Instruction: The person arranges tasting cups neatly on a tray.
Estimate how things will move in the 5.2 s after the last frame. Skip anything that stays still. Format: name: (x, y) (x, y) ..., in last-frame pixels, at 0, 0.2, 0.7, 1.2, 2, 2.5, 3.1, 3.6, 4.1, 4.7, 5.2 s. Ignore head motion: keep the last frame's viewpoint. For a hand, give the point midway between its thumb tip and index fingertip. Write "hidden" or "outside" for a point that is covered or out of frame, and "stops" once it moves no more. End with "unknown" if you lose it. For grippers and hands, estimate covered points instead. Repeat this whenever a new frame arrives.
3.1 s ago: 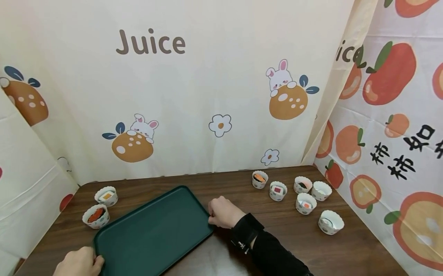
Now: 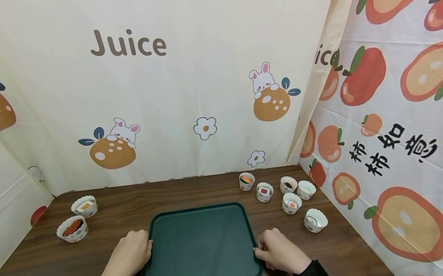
cup with yellow-centered sushi: (85, 206) (85, 206) (85, 206) (85, 206) (85, 206) (85, 206) (85, 206) (89, 205) (89, 204) (92, 204) (99, 200)
left hand: (148, 250) (150, 250) (150, 250) (150, 250) (129, 223) (93, 202) (83, 201) (81, 209) (81, 209) (83, 209) (93, 205)
right hand: (259, 259) (261, 258) (261, 257) (261, 258) (252, 238) (234, 233) stops

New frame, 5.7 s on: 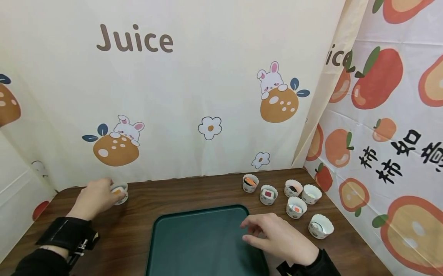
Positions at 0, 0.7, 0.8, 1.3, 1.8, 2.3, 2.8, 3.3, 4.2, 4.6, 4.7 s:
cup with yellow-centered sushi: (118, 193) (144, 198) (146, 200) (160, 209) (181, 224) (197, 237) (209, 245) (211, 242) (216, 241) stops
left hand: (114, 194) (143, 199) (146, 200) (162, 210) (184, 227) (201, 240) (213, 248) (216, 244) (211, 244) (213, 247) (213, 249)
right hand: (240, 237) (241, 235) (241, 235) (240, 234) (236, 231) (230, 233) (219, 242) stops

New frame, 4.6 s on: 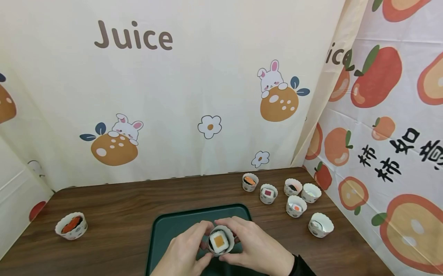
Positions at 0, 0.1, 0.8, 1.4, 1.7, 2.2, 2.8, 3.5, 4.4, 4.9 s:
cup with yellow-centered sushi: (220, 241) (220, 241) (221, 242) (217, 239) (209, 235) (187, 226) (170, 223) (165, 222) stops
left hand: (214, 247) (214, 249) (213, 249) (205, 244) (181, 224) (129, 202) (112, 200) (118, 201) (123, 200) (153, 206)
right hand: (216, 242) (216, 242) (215, 245) (211, 242) (203, 237) (182, 229) (165, 225) (163, 223) (165, 220) (183, 209)

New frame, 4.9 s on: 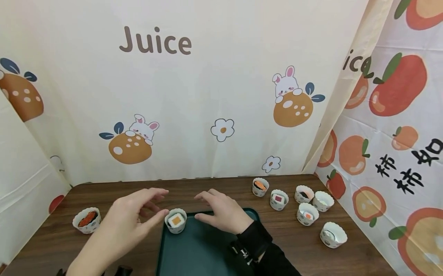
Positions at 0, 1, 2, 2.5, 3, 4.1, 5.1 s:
left hand: (168, 205) (168, 208) (99, 203) (81, 219) (83, 223) stops
right hand: (194, 210) (227, 223) (239, 229) (244, 228) stops

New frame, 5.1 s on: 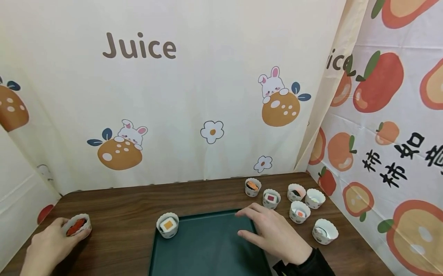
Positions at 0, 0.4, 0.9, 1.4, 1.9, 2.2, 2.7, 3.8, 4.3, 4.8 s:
cup with red roe sushi: (77, 227) (77, 224) (88, 220) (102, 215) (118, 214) (125, 214) (141, 216) (169, 218) (182, 221) (195, 226)
left hand: (73, 232) (73, 230) (87, 222) (100, 216) (120, 215) (128, 215) (145, 221) (173, 223) (187, 227) (199, 233)

